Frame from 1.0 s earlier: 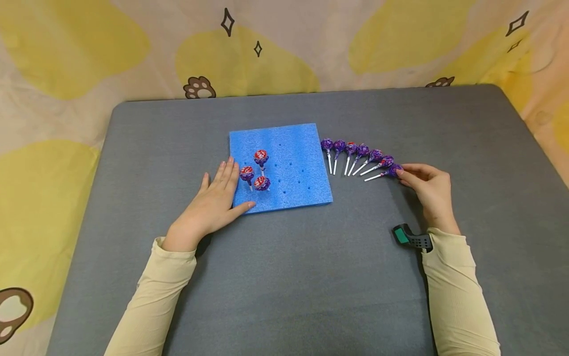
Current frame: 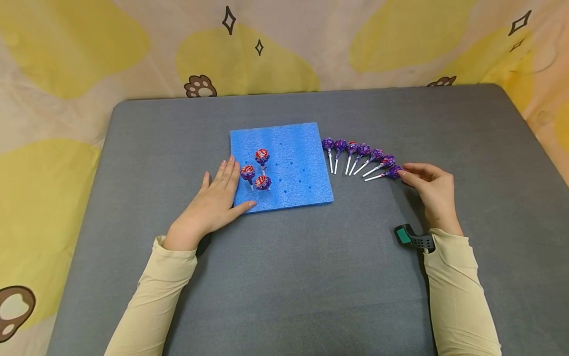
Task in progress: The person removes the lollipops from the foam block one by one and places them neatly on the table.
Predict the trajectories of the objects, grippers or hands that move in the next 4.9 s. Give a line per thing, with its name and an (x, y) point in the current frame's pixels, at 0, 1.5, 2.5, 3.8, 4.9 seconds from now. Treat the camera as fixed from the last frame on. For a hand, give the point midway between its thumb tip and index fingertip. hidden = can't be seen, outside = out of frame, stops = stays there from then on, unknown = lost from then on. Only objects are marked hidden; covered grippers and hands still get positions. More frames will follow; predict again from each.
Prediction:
purple wrapped lollipop: (264, 184) (264, 184) (264, 184) (267, 180) (276, 176)
right hand: (397, 169) (343, 152) (262, 180) (262, 179) (275, 173)

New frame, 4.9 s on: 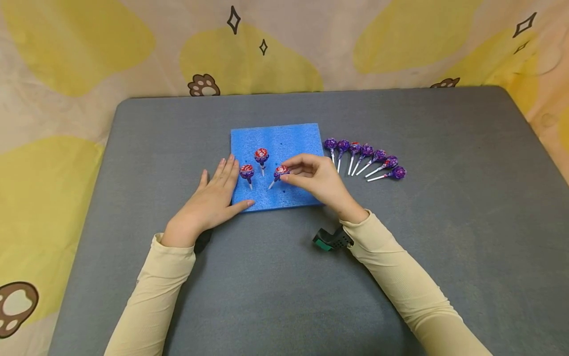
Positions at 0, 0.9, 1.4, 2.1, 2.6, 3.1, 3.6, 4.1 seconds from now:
purple wrapped lollipop: (278, 176) (300, 174) (307, 176) (315, 181) (327, 186) (356, 186) (386, 181) (400, 182)
right hand: (278, 173) (303, 172) (312, 175) (322, 179) (335, 184) (365, 184) (393, 179) (409, 181)

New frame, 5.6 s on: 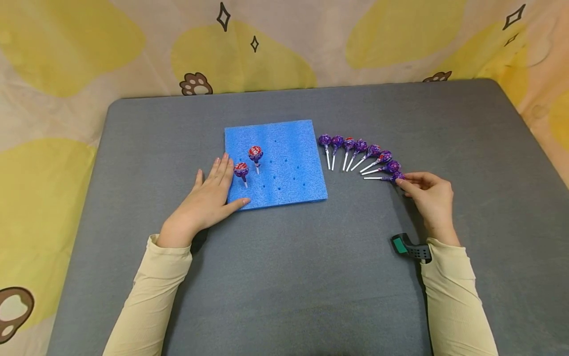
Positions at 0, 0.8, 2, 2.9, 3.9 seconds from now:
purple wrapped lollipop: (256, 156) (256, 156) (256, 156) (256, 157) (267, 150)
right hand: (397, 179) (399, 176) (292, 160) (252, 155) (266, 146)

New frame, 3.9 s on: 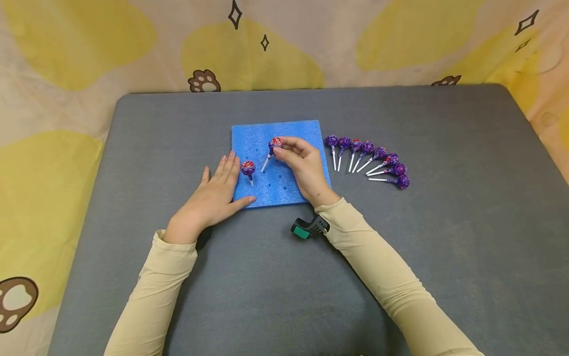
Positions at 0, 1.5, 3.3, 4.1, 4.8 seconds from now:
purple wrapped lollipop: (273, 149) (283, 156) (337, 190) (370, 187) (400, 186)
right hand: (273, 145) (281, 148) (339, 186) (374, 185) (406, 185)

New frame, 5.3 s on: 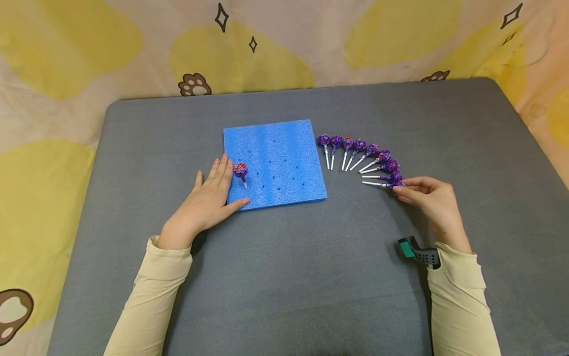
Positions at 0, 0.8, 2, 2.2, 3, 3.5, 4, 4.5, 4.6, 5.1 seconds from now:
right hand: (394, 186) (395, 187) (392, 189) (393, 188) (394, 187) (394, 187) (401, 186) (368, 169) (351, 167) (275, 165)

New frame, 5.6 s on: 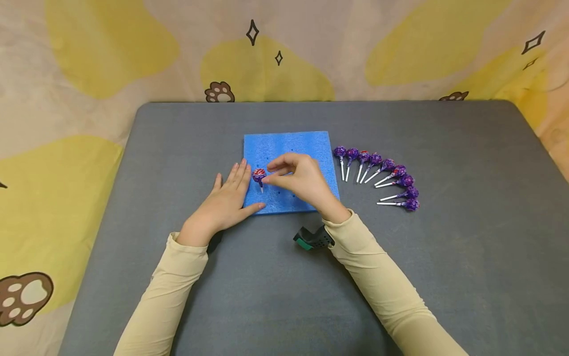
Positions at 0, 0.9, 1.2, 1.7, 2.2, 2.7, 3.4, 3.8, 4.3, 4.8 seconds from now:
purple wrapped lollipop: (260, 178) (260, 177) (264, 177) (279, 183) (280, 184) (280, 184) (302, 189) (318, 197) (337, 204) (357, 211)
right hand: (261, 174) (254, 174) (259, 173) (279, 182) (280, 182) (279, 183) (305, 188) (323, 198) (343, 206) (364, 214)

